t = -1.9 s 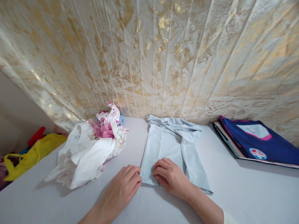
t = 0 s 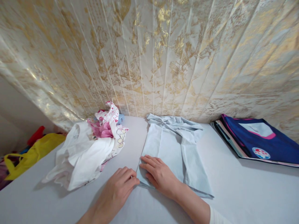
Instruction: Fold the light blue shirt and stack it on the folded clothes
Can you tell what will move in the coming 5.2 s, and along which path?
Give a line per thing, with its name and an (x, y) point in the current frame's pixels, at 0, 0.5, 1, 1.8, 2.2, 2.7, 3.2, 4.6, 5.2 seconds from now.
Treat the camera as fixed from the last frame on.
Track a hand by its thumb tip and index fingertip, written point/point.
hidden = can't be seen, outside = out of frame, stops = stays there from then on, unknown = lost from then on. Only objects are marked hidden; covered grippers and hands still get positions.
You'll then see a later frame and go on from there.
left hand: (133, 180)/(138, 187) (134, 180)/(136, 186) (132, 180)/(135, 187) (135, 182)/(140, 187) (139, 184)/(141, 186) (139, 189)/(149, 189) (137, 184)/(146, 186) (139, 184)/(144, 190) (144, 184)/(146, 188)
right hand: (148, 174)/(139, 168) (146, 169)/(140, 161) (142, 169)/(141, 152) (143, 167)/(144, 150) (139, 174)/(138, 156) (151, 166)/(146, 154) (154, 183)/(147, 186) (151, 188)/(149, 191) (160, 189)/(156, 185)

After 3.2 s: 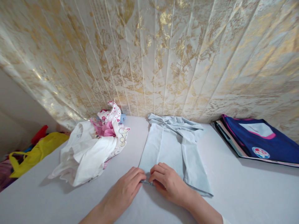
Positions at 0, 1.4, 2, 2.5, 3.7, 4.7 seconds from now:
left hand: (139, 181)/(147, 183) (141, 181)/(146, 187) (145, 181)/(147, 185) (145, 175)/(147, 180) (149, 184)/(148, 188) (145, 181)/(147, 186)
right hand: (155, 180)/(149, 183) (152, 185)/(150, 187) (161, 186)/(157, 182) (157, 186)/(157, 182) (159, 185)/(158, 188) (156, 186)/(153, 187)

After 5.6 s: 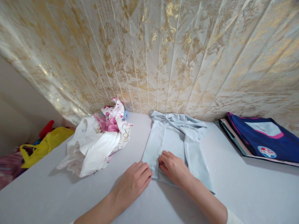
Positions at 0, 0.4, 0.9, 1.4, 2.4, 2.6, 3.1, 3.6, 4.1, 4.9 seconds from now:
left hand: (150, 176)/(151, 180) (150, 173)/(151, 177) (149, 178)/(152, 176) (150, 171)/(150, 178) (147, 202)/(156, 185) (144, 201)/(153, 182) (144, 201)/(146, 174) (136, 181)/(142, 184) (141, 178)/(143, 182) (140, 181)/(141, 186)
right hand: (163, 164)/(161, 165) (164, 162)/(161, 164) (164, 159)/(158, 159) (160, 168)/(153, 172) (148, 158)/(146, 144) (141, 166)/(141, 149) (144, 160)/(145, 145) (162, 182)/(150, 185) (159, 183)/(153, 184) (159, 184)/(153, 185)

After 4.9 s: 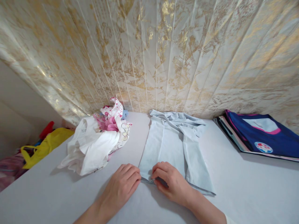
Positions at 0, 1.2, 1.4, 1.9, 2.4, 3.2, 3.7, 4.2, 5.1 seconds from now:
light blue shirt: (177, 150) (176, 150) (176, 150) (174, 151) (174, 152) (174, 153) (174, 153) (167, 139) (169, 139)
left hand: (139, 178)/(141, 183) (138, 180)/(142, 182) (144, 200)/(150, 180) (149, 219)/(154, 181) (160, 211)/(160, 172) (174, 178)/(186, 170) (171, 153)/(175, 144) (161, 131)/(160, 123) (184, 153)/(184, 151)
right hand: (158, 180)/(152, 181) (158, 186)/(154, 188) (156, 179)/(152, 182) (153, 142)/(153, 132) (158, 144)/(156, 132) (205, 175)/(191, 172) (194, 156)/(189, 149) (171, 125)/(173, 120) (194, 160)/(190, 148)

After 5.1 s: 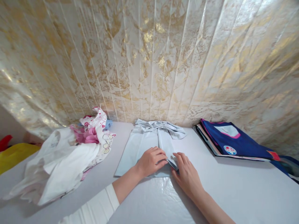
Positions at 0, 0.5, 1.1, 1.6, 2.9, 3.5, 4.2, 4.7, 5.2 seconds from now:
light blue shirt: (153, 149) (153, 149) (152, 150) (153, 151) (154, 151) (154, 152) (154, 153) (153, 158) (153, 158)
left hand: (167, 162)/(167, 160) (164, 166)/(164, 167) (173, 174)/(178, 177) (183, 174)/(182, 177) (164, 173)/(173, 171) (169, 178)/(172, 180) (167, 179)/(168, 182) (170, 189)/(171, 193) (159, 156)/(163, 153)
right hand: (177, 169)/(173, 157) (185, 175)/(179, 167) (182, 171)/(183, 177) (177, 154)/(176, 154) (185, 177)/(180, 177) (187, 178)/(179, 175) (188, 181)/(185, 184) (188, 192)/(185, 194) (185, 186)/(183, 190)

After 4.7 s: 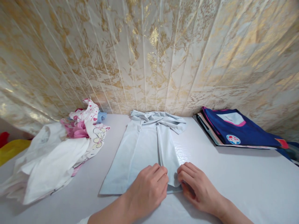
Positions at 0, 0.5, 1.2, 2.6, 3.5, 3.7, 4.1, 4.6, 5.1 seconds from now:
left hand: (165, 182)/(166, 187) (155, 149)/(159, 145) (156, 144)/(159, 135) (183, 182)/(182, 185) (174, 199)/(175, 191) (161, 184)/(166, 187) (167, 182)/(166, 187) (168, 184)/(169, 189) (170, 177)/(174, 180)
right hand: (184, 185)/(180, 187) (181, 179)/(178, 184) (185, 186)/(182, 189) (166, 138)/(162, 131) (158, 145)/(157, 135) (162, 146)/(153, 140) (160, 148)/(158, 154) (162, 147)/(159, 154) (166, 143)/(156, 146)

